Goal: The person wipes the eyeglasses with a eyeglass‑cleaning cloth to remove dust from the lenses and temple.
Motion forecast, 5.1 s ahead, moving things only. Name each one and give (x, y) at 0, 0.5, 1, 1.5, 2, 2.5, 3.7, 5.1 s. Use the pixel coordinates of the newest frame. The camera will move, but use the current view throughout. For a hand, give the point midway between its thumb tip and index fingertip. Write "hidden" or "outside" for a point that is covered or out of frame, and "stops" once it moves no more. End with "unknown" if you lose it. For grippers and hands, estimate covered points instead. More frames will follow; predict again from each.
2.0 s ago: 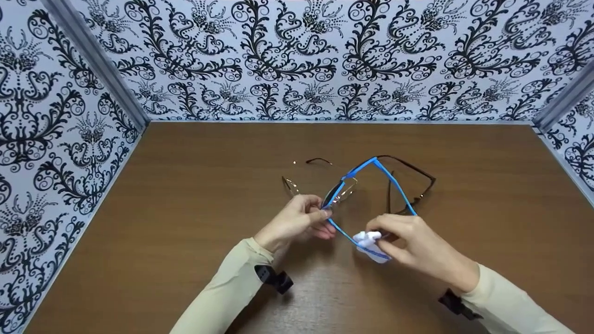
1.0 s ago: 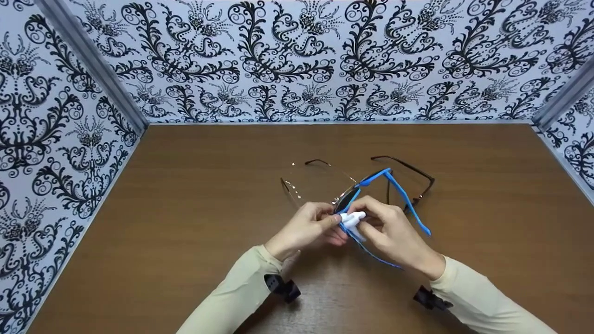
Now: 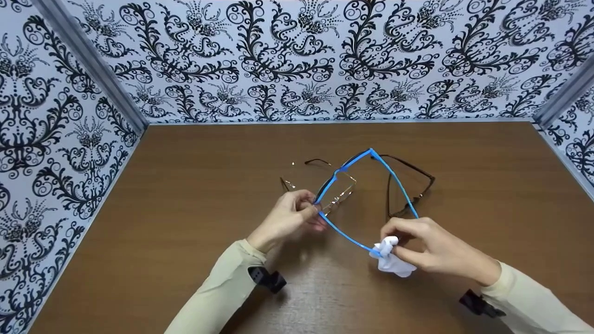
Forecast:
blue-framed sunglasses: (338, 172) (333, 175) (340, 178) (346, 174) (349, 176) (316, 164) (278, 168) (246, 198)
white cleaning cloth: (391, 257) (386, 258) (348, 241) (331, 236) (332, 226) (364, 233) (385, 214) (392, 219)
left hand: (322, 210) (320, 213) (329, 220) (334, 218) (332, 219) (311, 208) (272, 211) (208, 206)
right hand: (389, 249) (388, 254) (350, 242) (333, 233) (338, 235) (367, 229) (393, 214) (403, 217)

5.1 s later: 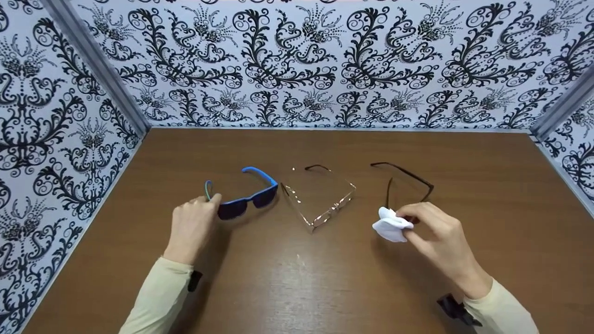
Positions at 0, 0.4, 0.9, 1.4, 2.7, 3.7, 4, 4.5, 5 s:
gold wire-framed eyeglasses: (334, 208) (334, 208) (334, 208) (334, 208) (363, 180) (367, 181) (365, 180) stops
white cleaning cloth: (392, 225) (392, 226) (392, 226) (390, 227) (363, 196) (348, 201) (366, 194) (365, 193) (356, 199)
left hand: (209, 208) (211, 213) (253, 212) (310, 226) (340, 212) (349, 212) stops
right hand: (403, 224) (403, 223) (402, 222) (401, 223) (367, 188) (353, 204) (367, 196) (369, 197) (360, 203)

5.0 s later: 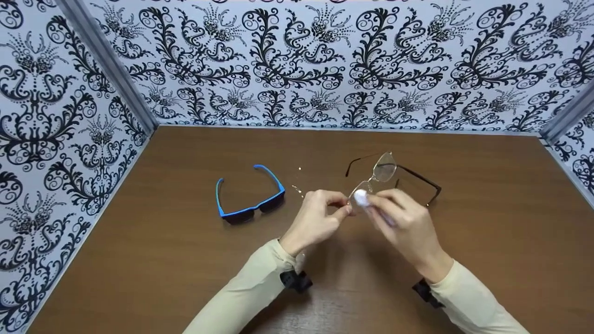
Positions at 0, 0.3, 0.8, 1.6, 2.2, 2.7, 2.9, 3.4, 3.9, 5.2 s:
gold wire-framed eyeglasses: (371, 180) (377, 184) (372, 183) (374, 194) (372, 192) (370, 190) (370, 195) (370, 197) (370, 194) (374, 182)
white cleaning cloth: (364, 199) (363, 195) (402, 200) (400, 182) (398, 184) (385, 193) (399, 181) (398, 185) (397, 192) (365, 207)
left hand: (354, 213) (357, 216) (350, 215) (348, 223) (344, 221) (343, 217) (343, 222) (343, 222) (343, 220) (350, 212)
right hand: (367, 203) (368, 199) (402, 195) (403, 182) (401, 183) (387, 193) (401, 185) (403, 189) (402, 194) (380, 206)

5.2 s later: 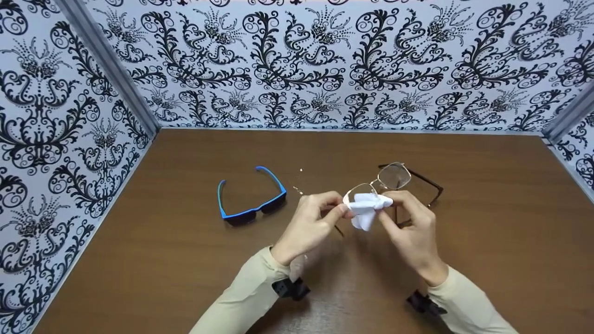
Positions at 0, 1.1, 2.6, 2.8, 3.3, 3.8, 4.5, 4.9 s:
gold wire-framed eyeglasses: (375, 183) (363, 183) (368, 198) (368, 202) (357, 195) (363, 205) stops
white cleaning cloth: (366, 208) (357, 207) (343, 200) (337, 209) (344, 204) (343, 212) (345, 208) (348, 210)
left hand: (351, 213) (332, 216) (332, 224) (332, 223) (338, 233) stops
right hand: (381, 206) (359, 199) (351, 205) (348, 213) (354, 208) (348, 214) (351, 215) (355, 215)

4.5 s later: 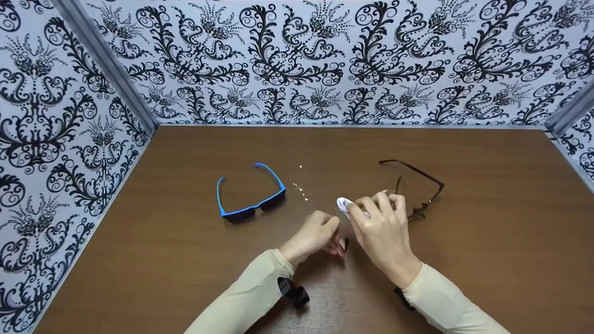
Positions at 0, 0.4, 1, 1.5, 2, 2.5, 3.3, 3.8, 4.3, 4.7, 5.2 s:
white cleaning cloth: (344, 205) (348, 207) (346, 203) (353, 208) (375, 188) (375, 192) (389, 183) (382, 186) (381, 186) (381, 187) (387, 180)
right hand: (351, 212) (355, 212) (353, 210) (360, 215) (382, 195) (382, 196) (392, 189) (390, 191) (386, 191) (387, 188) (392, 185)

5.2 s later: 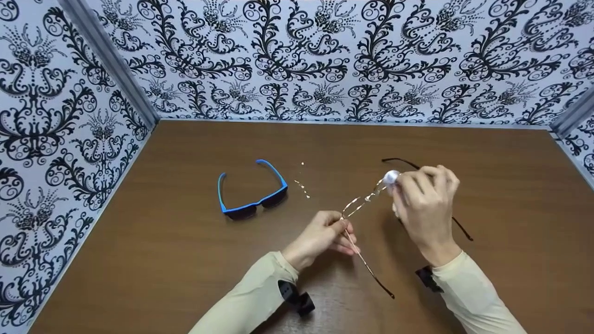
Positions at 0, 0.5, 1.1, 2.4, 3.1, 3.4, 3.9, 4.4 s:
gold wire-framed eyeglasses: (369, 197) (371, 196) (372, 192) (355, 181) (351, 183) (360, 191) (363, 193) (354, 185)
white cleaning cloth: (392, 179) (397, 178) (401, 177) (406, 204) (423, 234) (414, 214) (412, 208) (412, 238)
left hand: (352, 231) (352, 229) (350, 220) (331, 208) (325, 208) (331, 214) (333, 213) (326, 207)
right hand: (396, 184) (402, 183) (409, 181) (422, 192) (425, 221) (415, 204) (414, 207) (411, 233)

